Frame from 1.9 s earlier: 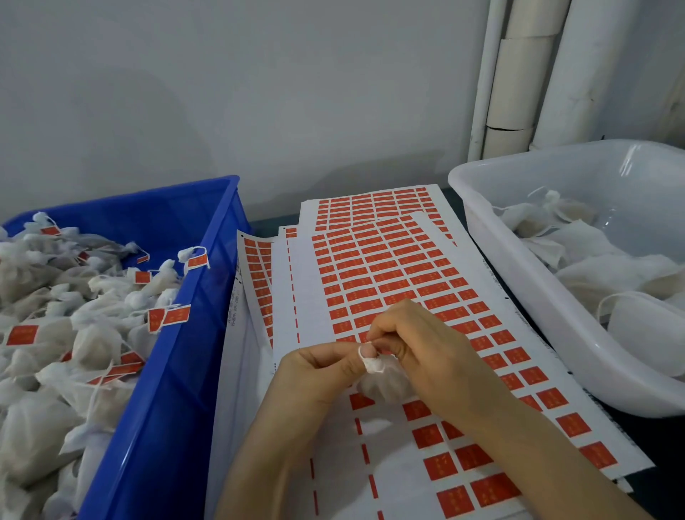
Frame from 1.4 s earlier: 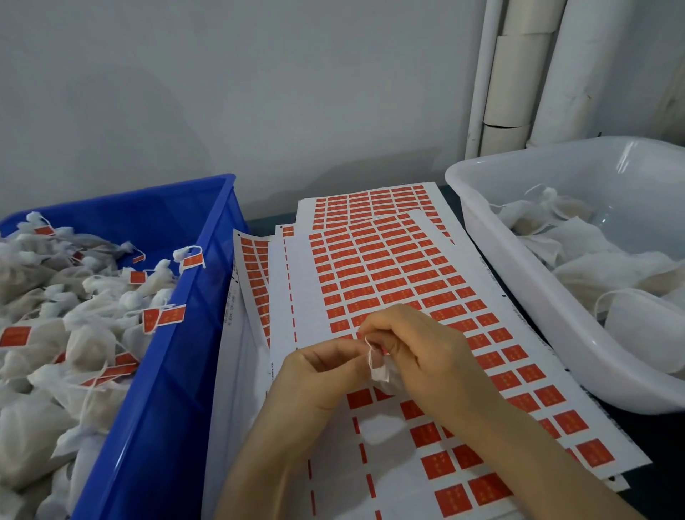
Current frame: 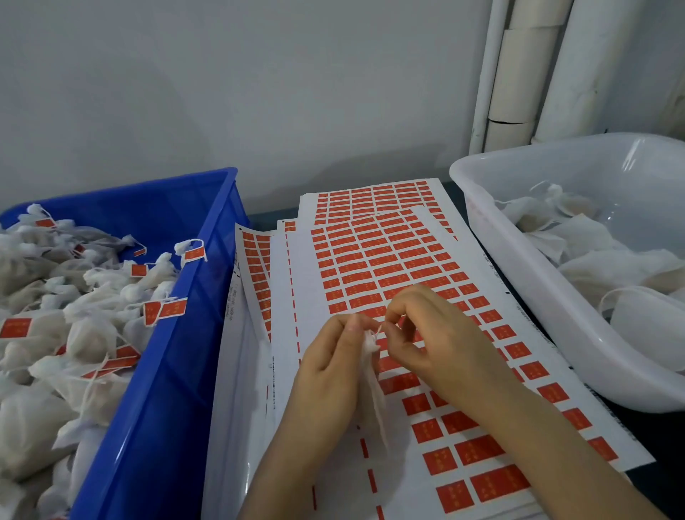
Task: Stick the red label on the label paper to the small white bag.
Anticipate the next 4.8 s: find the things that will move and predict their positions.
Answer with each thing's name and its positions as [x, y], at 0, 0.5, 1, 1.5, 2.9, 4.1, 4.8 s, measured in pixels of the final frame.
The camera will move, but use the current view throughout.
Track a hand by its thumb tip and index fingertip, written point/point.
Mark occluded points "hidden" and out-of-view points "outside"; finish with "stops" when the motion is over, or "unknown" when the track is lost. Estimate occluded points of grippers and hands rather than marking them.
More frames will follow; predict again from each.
small white drawstring bag: [370, 391] [370, 387] [380, 393] [378, 399] [384, 460] [375, 452] [306, 419]
sheet of red labels: [394, 284] [394, 284] [394, 284] [394, 284] [394, 284] [394, 284] [399, 307]
left hand: [358, 315]/[385, 314] [400, 336]/[390, 307] [385, 321]/[389, 324] [367, 343]/[376, 352] [397, 372]/[399, 356] [375, 339]/[394, 349] [280, 326]/[289, 338]
right hand: [384, 330]/[388, 328] [396, 308]/[398, 302] [402, 292]/[403, 298] [402, 290]/[398, 313] [388, 323]/[381, 325] [392, 317]/[371, 318] [341, 425]/[351, 313]

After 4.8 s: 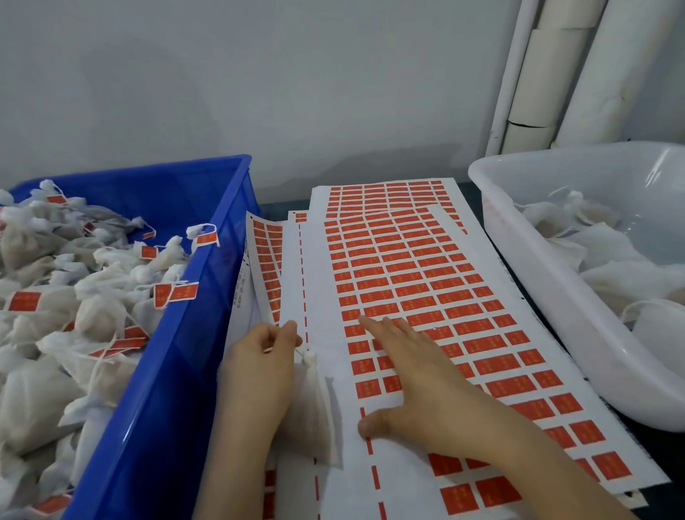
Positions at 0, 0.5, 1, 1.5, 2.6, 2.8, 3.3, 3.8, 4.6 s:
small white drawstring bag: [310, 413] [295, 423] [304, 440] [311, 439] [305, 446] [302, 448] [297, 452] [292, 454] [284, 451]
red label: hidden hidden hidden [380, 361] [387, 360] [386, 363] [384, 362] [379, 360] [446, 312]
sheet of red labels: [412, 306] [416, 305] [409, 296] [410, 305] [408, 312] [406, 314] [401, 316] [396, 317] [389, 319]
left hand: [289, 318]/[297, 331] [283, 310]/[299, 326] [320, 322]/[336, 337] [316, 316]/[335, 328] [327, 347]/[349, 340] [324, 348]/[350, 346] [321, 346]/[346, 347] [317, 345]/[338, 351] [325, 335]/[337, 353]
right hand: [346, 421]/[362, 309] [355, 386]/[376, 289] [343, 393]/[372, 328] [352, 370]/[353, 351] [375, 388]/[377, 368] [377, 392]/[383, 376] [381, 386]/[388, 387] [370, 361]/[385, 374] [457, 295]/[446, 311]

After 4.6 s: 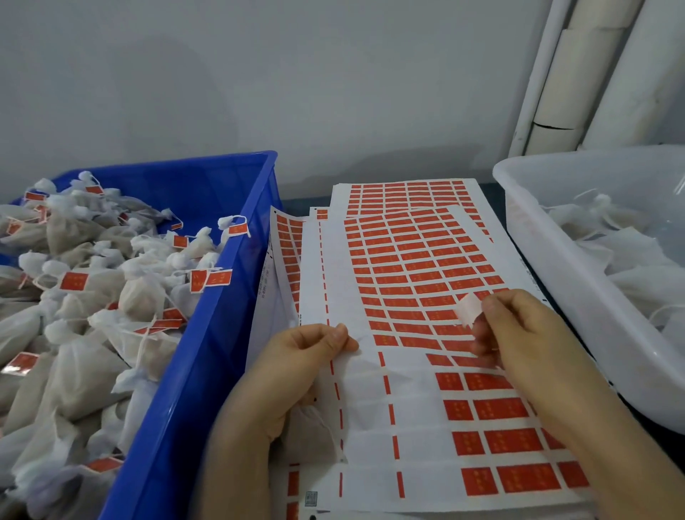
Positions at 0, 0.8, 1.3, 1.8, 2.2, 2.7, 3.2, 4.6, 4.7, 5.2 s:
small white drawstring bag: [309, 433] [358, 407] [394, 422] [403, 429] [404, 431] [404, 425] [408, 426] [412, 429] [406, 425] [404, 417]
red label: [469, 309] [452, 310] [421, 321] [422, 323] [424, 323] [415, 323] [428, 334] [432, 309] [423, 313] [416, 315]
sheet of red labels: [415, 311] [421, 286] stops
left hand: [350, 325]/[361, 343] [374, 313]/[392, 296] [408, 308]/[428, 295] [414, 319]/[436, 303] [416, 317]/[442, 307] [419, 324]/[427, 311] [441, 331]/[424, 288] [429, 322]/[432, 296] [422, 314]/[425, 298] [406, 310]/[418, 296]
right hand: [481, 292]/[469, 307] [451, 300]/[436, 283] [426, 328]/[432, 282] [425, 328]/[429, 286] [423, 326]/[423, 289] [449, 309]/[432, 286] [426, 314]/[434, 319] [429, 292]/[439, 284] [446, 293]/[453, 277] [427, 319]/[424, 304]

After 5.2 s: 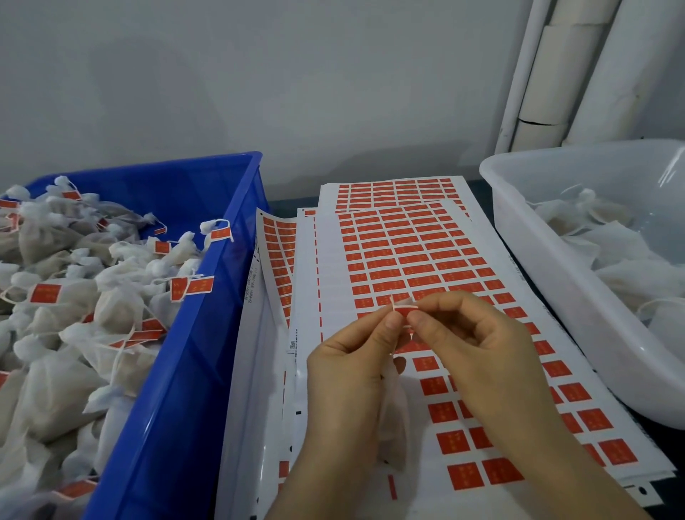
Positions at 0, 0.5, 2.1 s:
left hand: [394, 313]/[406, 298] [396, 312]/[403, 299] [387, 309]/[395, 312]

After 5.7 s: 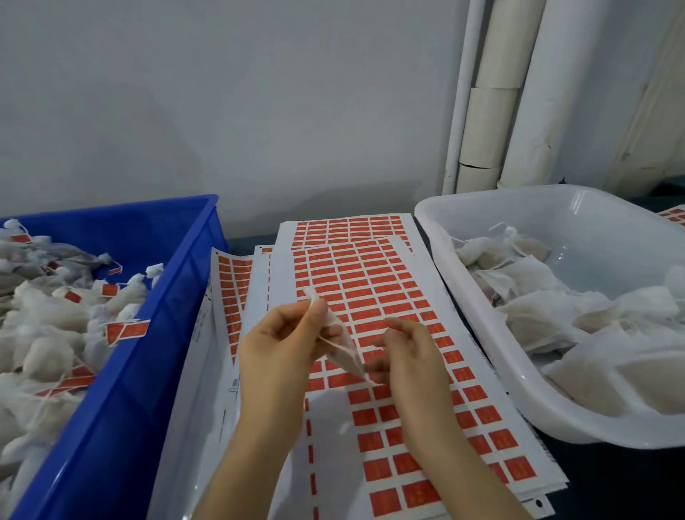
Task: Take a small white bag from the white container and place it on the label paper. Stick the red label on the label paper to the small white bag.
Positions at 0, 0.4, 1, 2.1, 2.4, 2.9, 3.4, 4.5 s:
small white drawstring bag: [338, 341] [328, 334] [319, 352] [316, 369] [323, 370] [316, 382] [308, 396] [309, 398]
left hand: [321, 300]/[328, 302] [318, 324]/[332, 315] [356, 354]/[342, 341] [357, 360]/[350, 358] [352, 359]/[341, 368] [354, 359]/[358, 350] [322, 339]/[352, 356] [342, 405]/[346, 415]
right hand: [391, 255]/[382, 256] [327, 346]/[334, 323] [345, 340]/[343, 339] [377, 331]/[377, 339] [382, 327]/[383, 339] [381, 324]/[382, 332] [339, 340]/[340, 347] [317, 385]/[312, 395]

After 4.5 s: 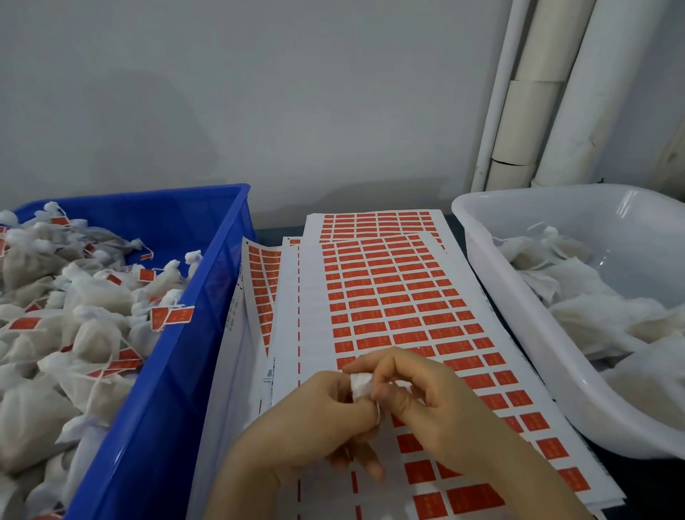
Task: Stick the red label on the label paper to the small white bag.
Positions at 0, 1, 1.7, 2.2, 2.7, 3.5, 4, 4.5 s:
small white drawstring bag: [363, 395] [362, 382] [358, 378] [356, 356] [365, 358] [394, 420] [386, 419] [372, 402]
left hand: [386, 403]/[389, 413] [342, 346]/[353, 363] [340, 329]/[351, 350] [342, 329]/[350, 337] [369, 327]/[369, 302] [380, 363]/[394, 371] [381, 371]/[391, 366] [369, 340]/[385, 351]
right hand: [365, 382]/[360, 391] [371, 388]/[373, 387] [367, 375]/[369, 374] [354, 379]/[361, 355] [360, 366]/[370, 349] [399, 368]/[385, 360] [392, 360]/[371, 363] [358, 363]/[370, 329]

